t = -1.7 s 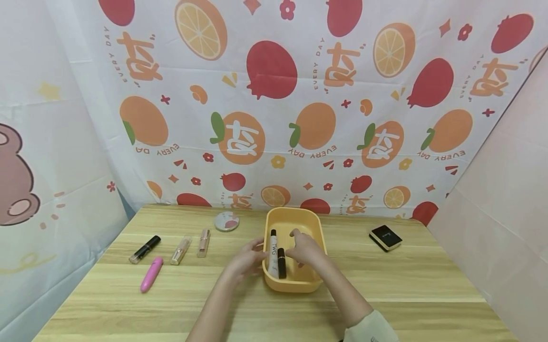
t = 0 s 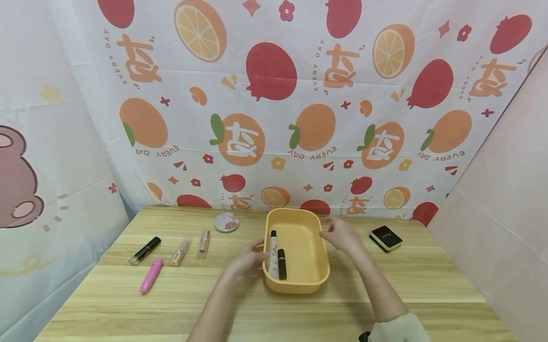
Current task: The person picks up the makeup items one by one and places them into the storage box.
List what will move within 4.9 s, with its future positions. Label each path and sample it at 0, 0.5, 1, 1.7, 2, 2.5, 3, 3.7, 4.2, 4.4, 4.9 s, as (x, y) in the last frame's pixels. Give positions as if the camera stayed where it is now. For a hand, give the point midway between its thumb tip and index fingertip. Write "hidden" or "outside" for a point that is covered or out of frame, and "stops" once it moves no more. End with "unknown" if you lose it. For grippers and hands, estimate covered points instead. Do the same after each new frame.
right hand: (307, 228) (317, 226) (327, 228) (339, 232) (342, 234) (350, 234) (359, 233) (364, 231) (366, 233) (365, 232) (362, 231)

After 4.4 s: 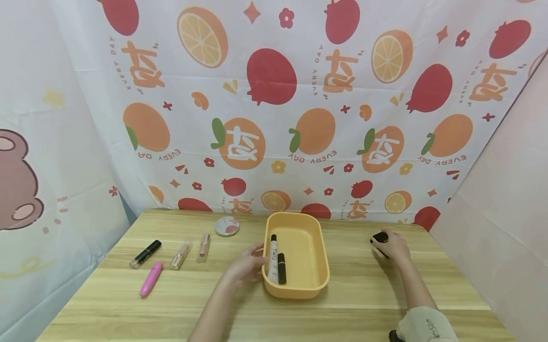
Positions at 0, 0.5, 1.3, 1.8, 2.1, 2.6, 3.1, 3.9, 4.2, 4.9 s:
black square powder compact: (385, 244) (385, 244) (386, 243) (385, 243) (385, 244) (384, 243) (381, 243) (377, 242) (374, 241) (368, 236)
right hand: (365, 237) (361, 235) (365, 236) (365, 238) (364, 239) (363, 240) (361, 239) (355, 238) (352, 238) (347, 232)

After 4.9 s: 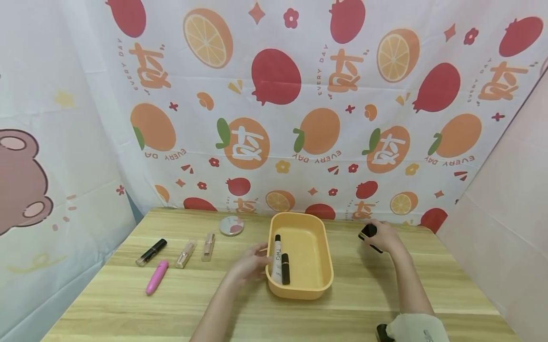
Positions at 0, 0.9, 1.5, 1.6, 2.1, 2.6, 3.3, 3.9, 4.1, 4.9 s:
black square powder compact: (373, 237) (366, 236) (361, 236) (361, 236) (357, 237) (354, 238) (346, 238) (342, 240) (340, 240) (330, 242)
right hand: (352, 233) (344, 231) (337, 231) (336, 232) (333, 234) (330, 236) (322, 238) (318, 240) (316, 242) (307, 246)

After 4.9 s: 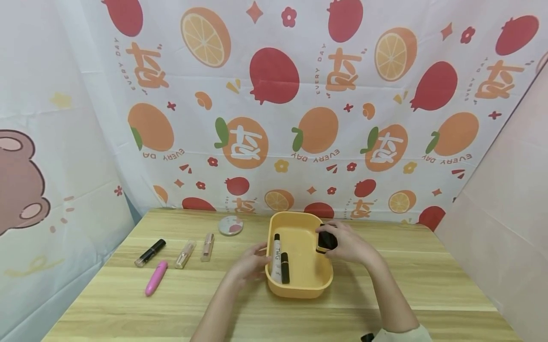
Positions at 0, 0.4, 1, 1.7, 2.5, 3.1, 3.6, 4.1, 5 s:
black square powder compact: (330, 240) (326, 242) (322, 243) (318, 246) (316, 247) (311, 251) (309, 250) (307, 251) (307, 261)
right hand: (306, 245) (303, 247) (298, 248) (295, 251) (293, 252) (289, 256) (287, 256) (285, 255) (283, 268)

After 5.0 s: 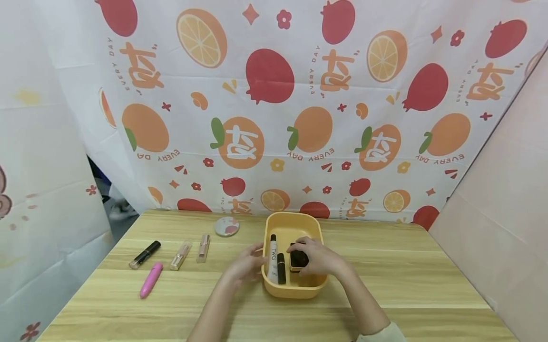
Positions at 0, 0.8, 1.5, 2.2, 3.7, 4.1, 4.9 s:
left hand: (252, 253) (250, 246) (251, 249) (252, 254) (250, 248) (237, 232) (221, 219)
right hand: (279, 264) (276, 254) (296, 232) (311, 239) (302, 245) stops

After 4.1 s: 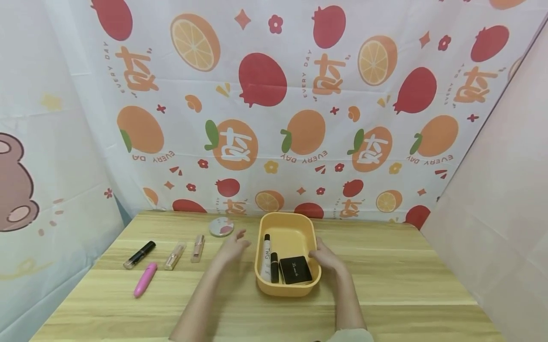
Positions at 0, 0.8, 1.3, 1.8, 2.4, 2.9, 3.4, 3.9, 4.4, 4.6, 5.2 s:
small round compact mirror: (222, 226) (222, 226) (222, 226) (222, 225) (222, 226) (224, 222) (226, 229) (230, 229) (237, 221) (240, 220) (245, 224)
left hand: (232, 236) (216, 224) (215, 228) (217, 226) (218, 230) (222, 219) (221, 233) (225, 231) (235, 224) (237, 222) (241, 229)

